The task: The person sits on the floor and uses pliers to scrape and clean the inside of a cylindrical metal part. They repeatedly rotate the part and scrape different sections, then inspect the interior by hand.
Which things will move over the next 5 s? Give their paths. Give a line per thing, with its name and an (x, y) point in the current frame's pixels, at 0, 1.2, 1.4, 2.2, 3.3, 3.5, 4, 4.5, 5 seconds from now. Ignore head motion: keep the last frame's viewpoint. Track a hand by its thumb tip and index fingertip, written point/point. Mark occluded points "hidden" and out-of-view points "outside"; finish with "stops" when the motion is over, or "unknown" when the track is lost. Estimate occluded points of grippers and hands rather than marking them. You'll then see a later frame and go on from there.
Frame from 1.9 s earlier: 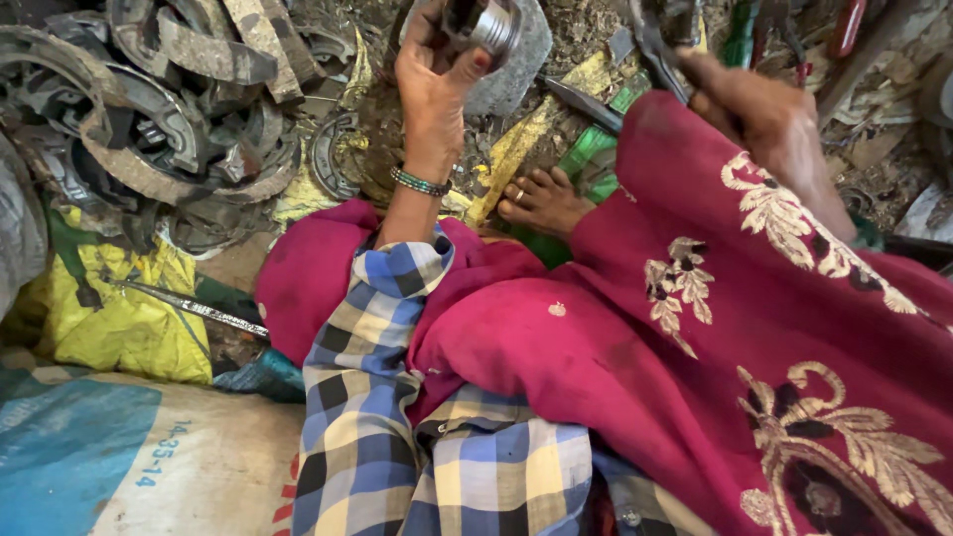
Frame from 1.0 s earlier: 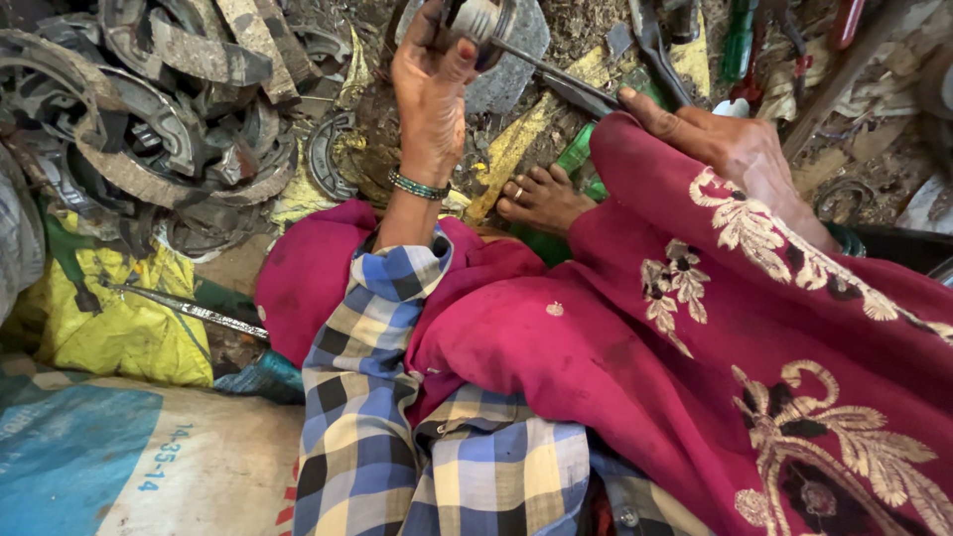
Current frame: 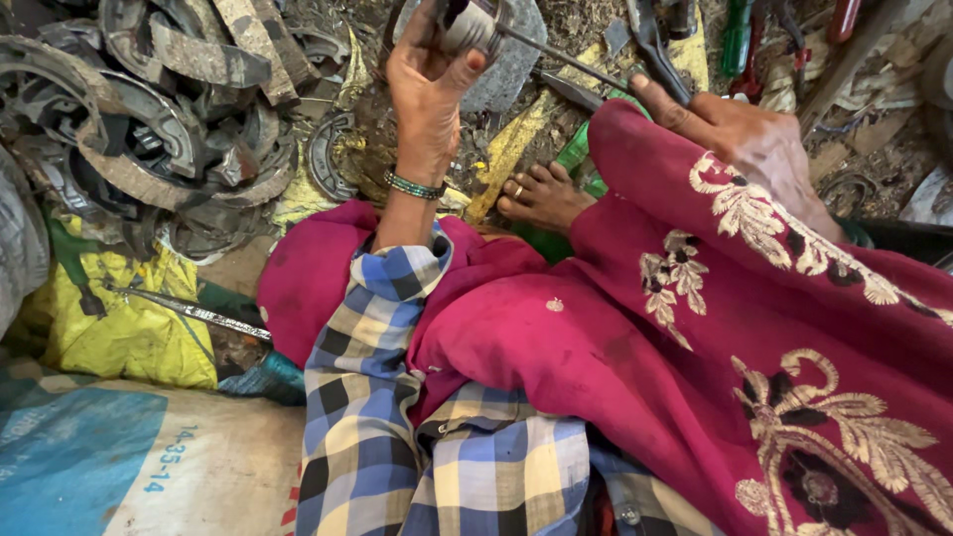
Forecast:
long thin screwdriver: (567, 60) (591, 43) (578, 60) (571, 61) (569, 81) (567, 81) (563, 82) (579, 64) (573, 70)
left hand: (477, 65)/outside (475, 73)/outside (480, 75)/outside (476, 75)/outside (473, 82)/outside (475, 81)/outside (471, 84)/outside (473, 81)/outside (482, 88)/(441, 0)
right hand: (660, 137)/(619, 106) (689, 128)/(641, 80) (693, 136)/(658, 82) (665, 153)/(629, 92) (692, 128)/(650, 92) (692, 135)/(648, 94) (677, 138)/(644, 94) (682, 127)/(657, 90) (674, 137)/(654, 91)

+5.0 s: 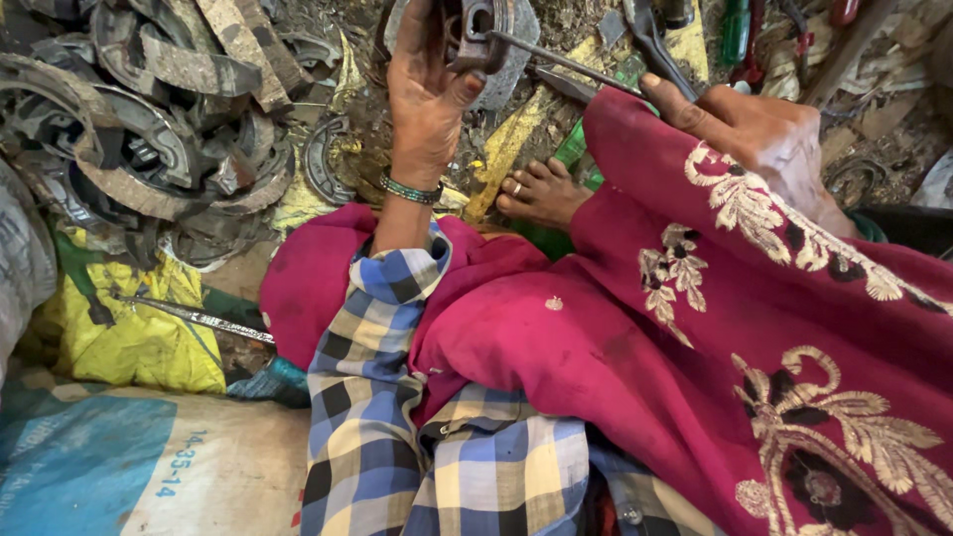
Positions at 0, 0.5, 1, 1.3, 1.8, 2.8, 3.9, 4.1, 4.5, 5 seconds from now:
cylindrical metal piston: (475, 31) (471, 34) (468, 37) (483, 33) (478, 38) (482, 35) (503, 39) (501, 39) (502, 40) (491, 40)
long thin screwdriver: (569, 64) (568, 67) (585, 50) (585, 43) (579, 60) (572, 66) (566, 73) (576, 72) (571, 70) (563, 79)
left hand: (478, 85)/outside (472, 85)/outside (483, 94)/(442, 1) (486, 82)/outside (498, 86)/(448, 2) (450, 42)/(457, 11) (497, 80)/(475, 4) (498, 81)/(479, 8) (496, 84)/(476, 3) (487, 86)/(463, 7)
right hand: (674, 128)/(653, 82) (679, 136)/(653, 80) (669, 129)/(642, 73) (672, 134)/(646, 74) (694, 131)/(660, 80) (677, 146)/(636, 95) (678, 141)/(642, 90) (673, 143)/(638, 92) (671, 143)/(637, 93) (662, 140)/(627, 90)

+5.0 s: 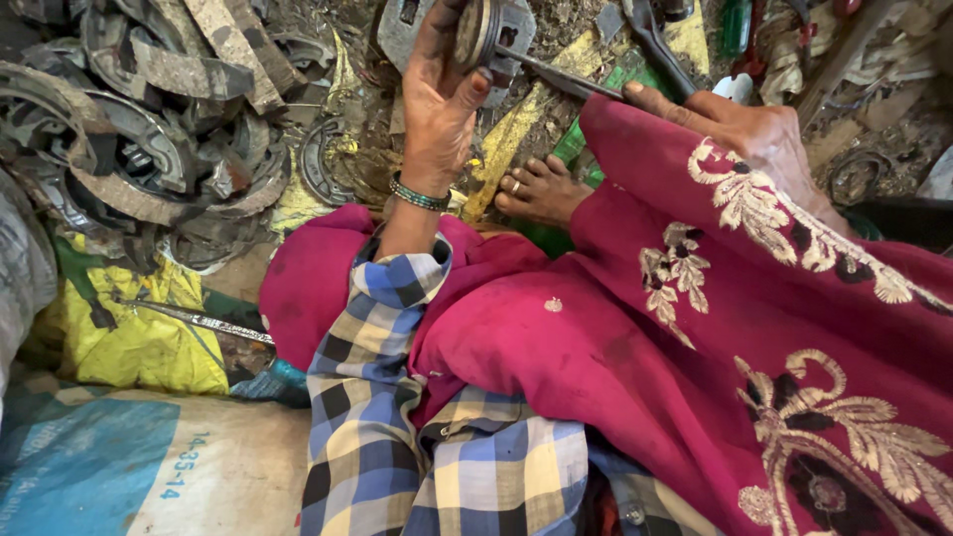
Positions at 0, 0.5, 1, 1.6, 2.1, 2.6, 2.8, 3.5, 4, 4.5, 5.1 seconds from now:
cylindrical metal piston: (488, 36) (500, 45) (498, 48) (501, 49) (499, 51) (496, 47) (499, 52) (511, 54) (543, 97) (544, 86) (544, 82)
long thin screwdriver: (561, 74) (582, 48) (592, 50) (599, 54) (590, 52) (595, 63) (592, 49) (565, 76) (567, 69) (606, 30) (579, 35)
left hand: (485, 83)/(460, 3) (498, 95)/(481, 7) (497, 97)/(480, 14) (486, 91)/(482, 11) (488, 97)/(481, 12) (483, 94)/(481, 15) (488, 98)/(484, 11) (495, 96)/(497, 21) (543, 111)/(550, 69) (507, 78)/(536, 64) (496, 75)/(536, 44)
right hand: (663, 135)/(627, 85) (650, 140)/(612, 94) (665, 138)/(631, 89) (681, 132)/(657, 79) (662, 136)/(635, 92) (659, 146)/(634, 105) (660, 149)/(632, 110) (665, 148)/(639, 114) (656, 150)/(630, 124) (509, 204)/(489, 198) (534, 121)/(516, 97)

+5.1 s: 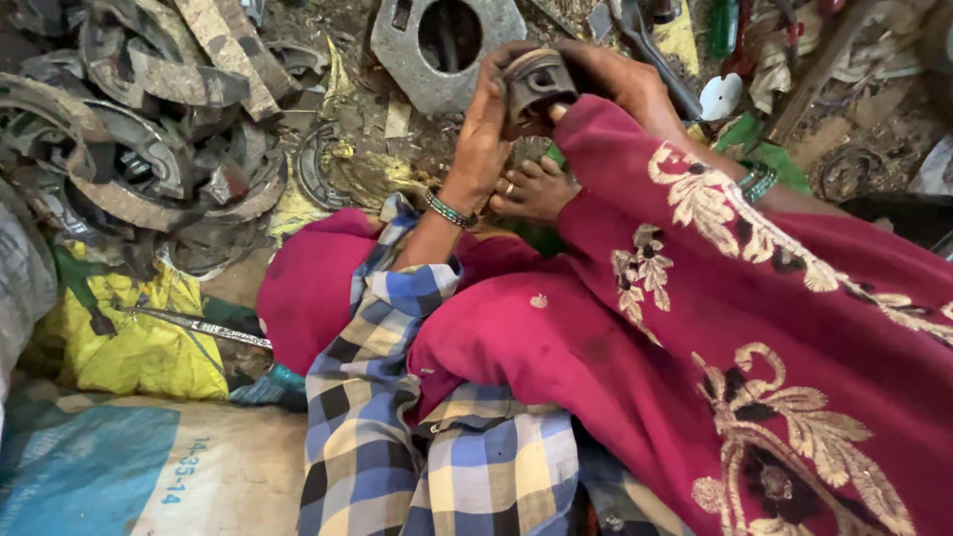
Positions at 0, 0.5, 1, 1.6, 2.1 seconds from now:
cylindrical metal piston: (538, 85) (575, 95) (574, 104) (570, 114) (546, 141)
left hand: (490, 79)/(529, 48) (548, 92)/(546, 69) (552, 105)/(547, 86) (549, 105)/(539, 88) (533, 72)/(539, 48)
right hand: (528, 124)/(510, 101) (600, 120)/(596, 57) (606, 130)/(599, 71) (604, 138)/(598, 87) (594, 144)/(565, 120)

